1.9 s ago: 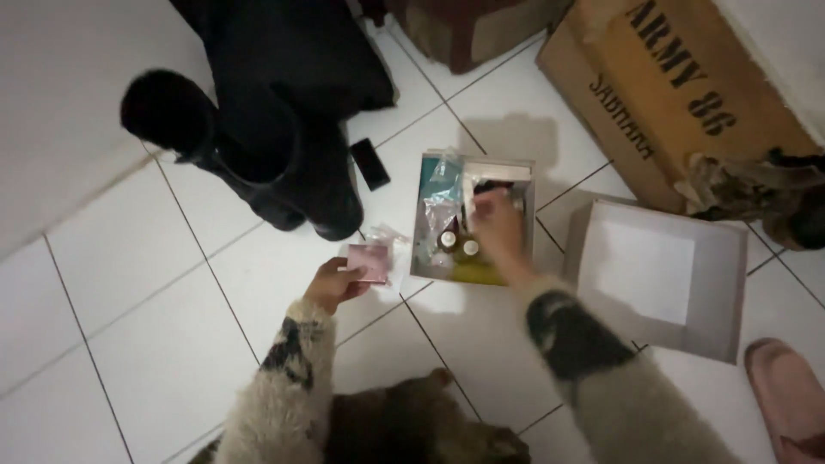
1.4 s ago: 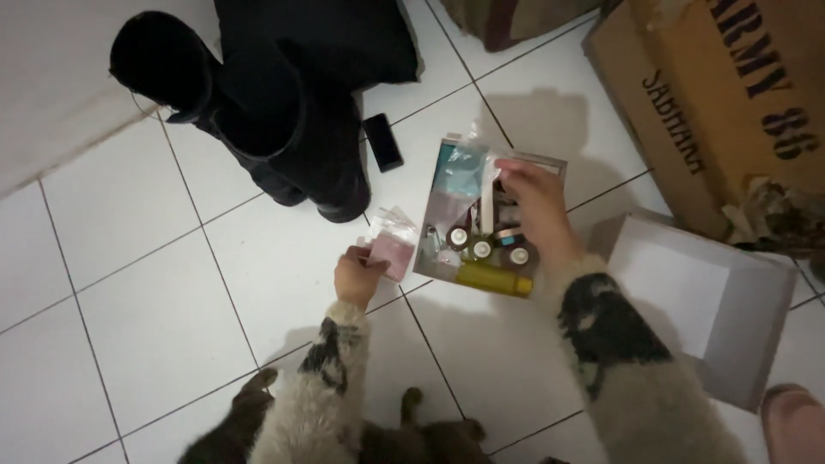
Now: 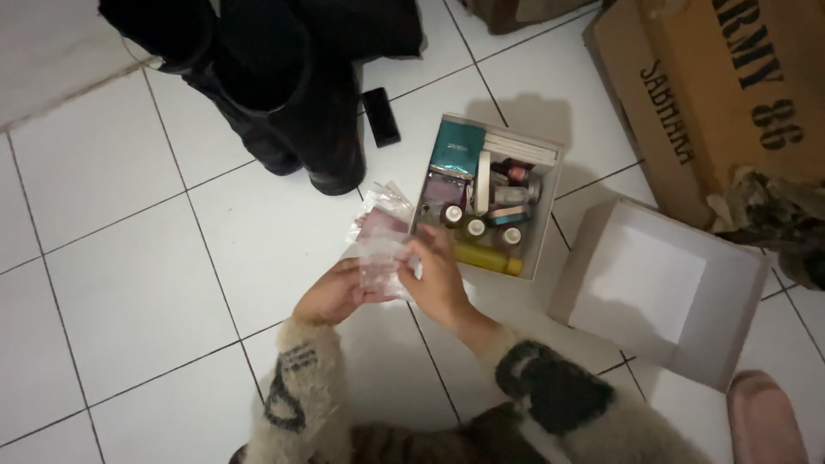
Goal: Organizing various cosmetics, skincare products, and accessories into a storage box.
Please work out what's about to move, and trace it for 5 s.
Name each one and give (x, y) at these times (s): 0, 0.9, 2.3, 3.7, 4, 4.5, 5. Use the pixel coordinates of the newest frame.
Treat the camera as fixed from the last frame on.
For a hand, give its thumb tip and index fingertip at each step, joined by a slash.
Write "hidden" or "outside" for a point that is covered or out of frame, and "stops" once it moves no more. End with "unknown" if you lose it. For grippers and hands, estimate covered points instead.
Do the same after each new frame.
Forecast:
empty clear plastic bag: (384, 267) (351, 236) (372, 233) (383, 228) (389, 229) (392, 230) (401, 231)
clear and white contact lens case: (511, 196) (511, 196) (511, 196) hidden (500, 188) (508, 181) (504, 173)
left hand: (372, 270)/(389, 260) (341, 235)/(344, 232) (355, 236)/(361, 230) (373, 230)/(379, 225) (379, 230)/(384, 222) (382, 230)/(388, 223) (393, 233)/(394, 215)
right hand: (402, 259)/(408, 253) (463, 200)/(459, 195) (434, 228)/(416, 205) (509, 205)/(507, 176) (505, 197)/(505, 183) (514, 175)/(505, 174) (514, 169)/(506, 162)

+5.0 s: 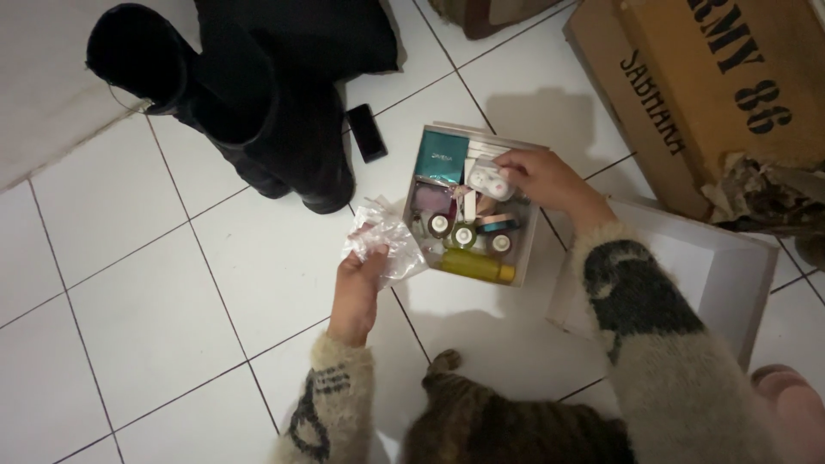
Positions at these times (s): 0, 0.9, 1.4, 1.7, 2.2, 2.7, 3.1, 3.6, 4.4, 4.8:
empty clear plastic bag: (391, 246) (404, 251) (410, 248) (406, 258) (409, 264) stops
clear and white contact lens case: (490, 179) (469, 166) (419, 223) (400, 228) (399, 240) (402, 243) stops
left hand: (383, 249)/(383, 230) (384, 256)/(368, 230) (409, 229)/(411, 231) (387, 239)/(395, 242) (388, 250)/(401, 249) (389, 250)/(402, 249) (396, 252)/(404, 253) stops
right hand: (503, 173)/(495, 166) (485, 167)/(479, 157) (437, 217)/(427, 201) (479, 179)/(484, 171) (507, 193)/(504, 182) (509, 166)/(504, 162) (516, 169)/(507, 168) (518, 180)/(505, 176) (525, 183)/(534, 178) (508, 182)/(516, 184)

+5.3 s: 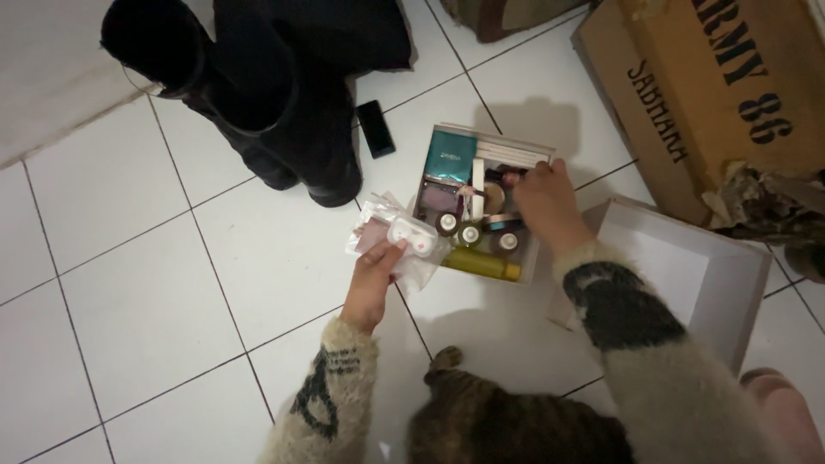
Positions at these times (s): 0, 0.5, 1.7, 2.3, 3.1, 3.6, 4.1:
empty clear plastic bag: (416, 262) (418, 262) (367, 264) (372, 265) (362, 260) (384, 262) (404, 273)
clear and white contact lens case: (412, 238) (414, 238) (356, 241) (360, 243) (347, 236) (368, 240) (392, 251)
small clear plastic tube: hidden hidden hidden hidden (433, 209) (436, 201) (455, 171)
left hand: (400, 244)/(410, 244) (402, 246)/(410, 249) (341, 251)/(361, 247) (345, 253)/(364, 245) (333, 249)/(352, 243) (354, 250)/(372, 245) (378, 260)/(391, 258)
right hand: (530, 197)/(528, 194) (490, 188)/(494, 186) (476, 225)/(475, 221) (425, 237)/(421, 231) (433, 208)/(432, 198) (445, 189)/(440, 179) (470, 175)/(472, 162)

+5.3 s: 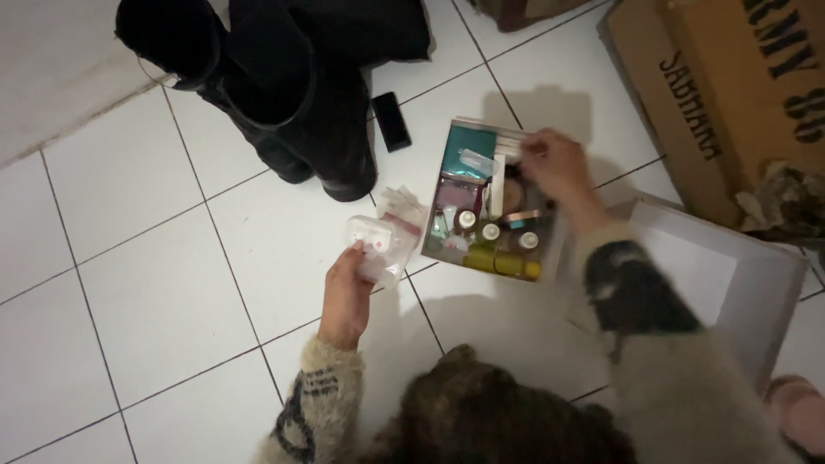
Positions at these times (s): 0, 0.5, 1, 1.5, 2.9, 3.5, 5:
empty clear plastic bag: (383, 258) (407, 248) (420, 250) (412, 248) (406, 214) (449, 199) (467, 218)
clear and white contact lens case: (370, 236) (396, 227) (411, 224) (403, 219) (404, 187) (455, 168) (473, 192)
left hand: (355, 245)/(374, 243) (381, 237)/(393, 239) (397, 235)/(411, 227) (391, 234)/(405, 229) (389, 196)/(401, 199) (439, 174)/(445, 181) (457, 189)/(462, 200)
right hand: (519, 152)/(520, 149) (502, 196)/(505, 194) (513, 199)/(526, 181) (506, 189)/(531, 186) (520, 167)/(529, 152) (542, 178)/(551, 153) (551, 185)/(567, 175)

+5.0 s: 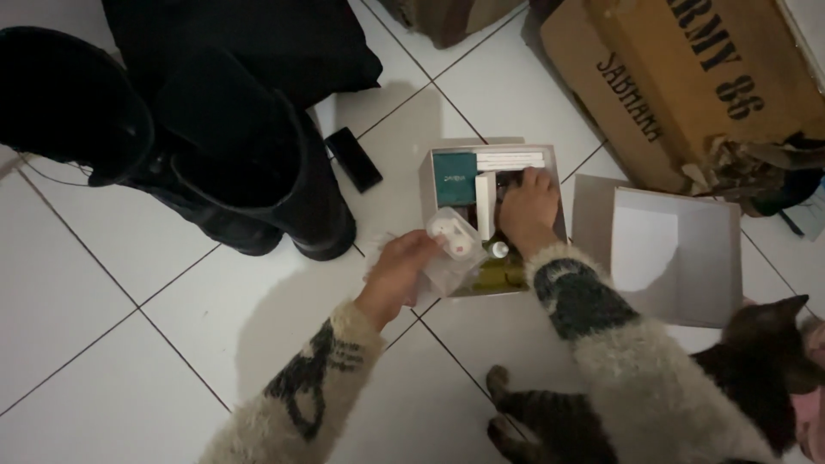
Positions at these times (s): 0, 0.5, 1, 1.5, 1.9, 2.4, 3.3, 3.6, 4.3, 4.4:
empty clear plastic bag: (452, 263) (454, 265) (455, 265) (388, 250) (399, 261) (401, 258) (407, 264) (405, 262) (444, 276) (444, 277)
clear and white contact lens case: (452, 235) (453, 237) (456, 237) (371, 227) (388, 237) (390, 234) (394, 238) (391, 236) (441, 251) (443, 252)
left hand: (437, 237)/(440, 243) (442, 240)/(448, 246) (442, 239)/(448, 245) (353, 231)/(365, 232) (372, 245)/(380, 251) (376, 240)/(382, 252) (381, 240)/(387, 251) (377, 243)/(386, 253) (423, 250)/(430, 260) (425, 252)/(433, 259)
right hand: (509, 205)/(520, 192) (514, 201)/(518, 195) (516, 200)/(518, 196) (506, 180)/(512, 157) (448, 203)/(443, 174) (457, 200)/(465, 192) (457, 223)/(459, 217) (483, 199)/(483, 184) (501, 199)/(498, 174) (500, 198)/(501, 177)

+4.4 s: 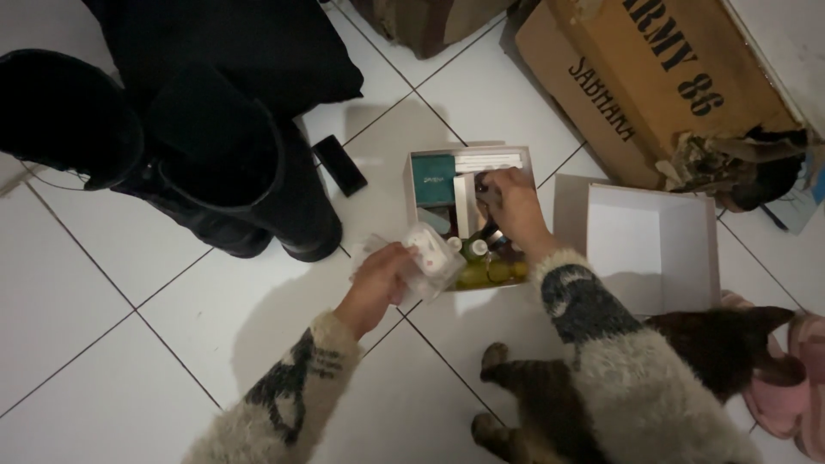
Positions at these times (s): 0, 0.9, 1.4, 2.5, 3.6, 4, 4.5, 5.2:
clear and white contact lens case: (429, 250) (434, 252) (433, 252) (432, 253) (446, 197) stops
slim white carton: (465, 205) (465, 205) (467, 207) (553, 100) (555, 130) (540, 139) (435, 184) hidden
pink nail polish bottle with dark cap: (487, 192) (493, 182) hidden (558, 147) (538, 179) (529, 187) (503, 173) hidden
left hand: (412, 250)/(420, 257) (416, 251)/(424, 262) (414, 249)/(424, 255) (415, 253)/(421, 263) (447, 203)/(434, 196) (451, 163)/(431, 132) (433, 179)/(403, 106) (316, 218)/(183, 237)
right hand: (485, 199)/(485, 179) (500, 178)/(505, 165) (483, 197)/(468, 170) (538, 148)/(544, 128) (520, 175)/(524, 155) (506, 183)/(514, 173) (475, 176)/(463, 145) (264, 364)/(240, 369)

